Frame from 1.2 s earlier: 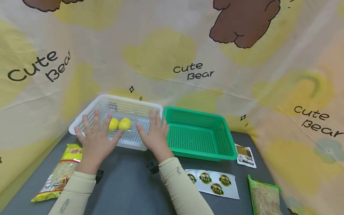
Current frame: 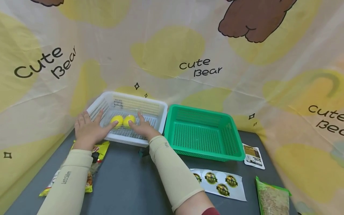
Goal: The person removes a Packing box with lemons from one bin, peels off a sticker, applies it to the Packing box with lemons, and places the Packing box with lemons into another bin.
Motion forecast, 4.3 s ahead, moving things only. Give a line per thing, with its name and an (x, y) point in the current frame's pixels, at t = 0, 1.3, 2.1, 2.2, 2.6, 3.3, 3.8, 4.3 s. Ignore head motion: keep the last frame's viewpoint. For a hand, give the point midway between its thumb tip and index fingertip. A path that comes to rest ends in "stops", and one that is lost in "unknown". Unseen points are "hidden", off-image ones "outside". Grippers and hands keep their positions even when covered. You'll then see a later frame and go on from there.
clear plastic box with two lemons: (123, 121) (129, 117) (137, 109) (138, 109) (150, 114) (168, 143) (168, 163) (164, 170)
right hand: (131, 116) (138, 111) (150, 106) (151, 106) (164, 113) (184, 146) (184, 167) (177, 172)

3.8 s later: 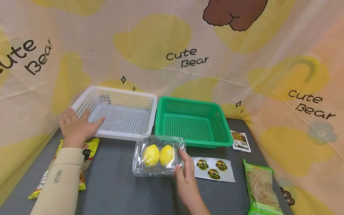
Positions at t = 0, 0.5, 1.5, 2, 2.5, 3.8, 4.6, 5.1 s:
clear plastic box with two lemons: (159, 155) (156, 162) stops
right hand: (176, 158) (169, 164) (165, 164) (165, 164) (197, 154) (215, 173) (218, 177) (222, 174)

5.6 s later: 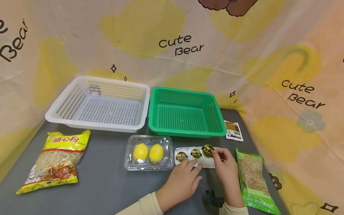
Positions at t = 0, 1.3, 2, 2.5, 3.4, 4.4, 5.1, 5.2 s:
round black and gold sticker: (208, 151) (153, 149) stops
left hand: (199, 170) (148, 147) (147, 148) (145, 146) (144, 141) (140, 145) stops
right hand: (212, 152) (153, 147) (154, 150) (152, 153) (152, 150) (180, 137) (213, 117) (213, 115)

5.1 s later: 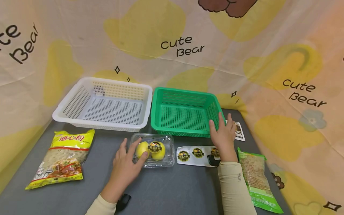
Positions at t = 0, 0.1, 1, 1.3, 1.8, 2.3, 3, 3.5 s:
clear plastic box with two lemons: (152, 150) (152, 150) (153, 150) (154, 151) (160, 157) (176, 121) (185, 112) (186, 115)
round black and gold sticker: (155, 148) (155, 148) (155, 148) (157, 148) (163, 154) (180, 117) (188, 109) (188, 113)
left hand: (141, 145) (141, 146) (142, 144) (142, 147) (146, 149) (161, 114) (177, 103) (175, 108)

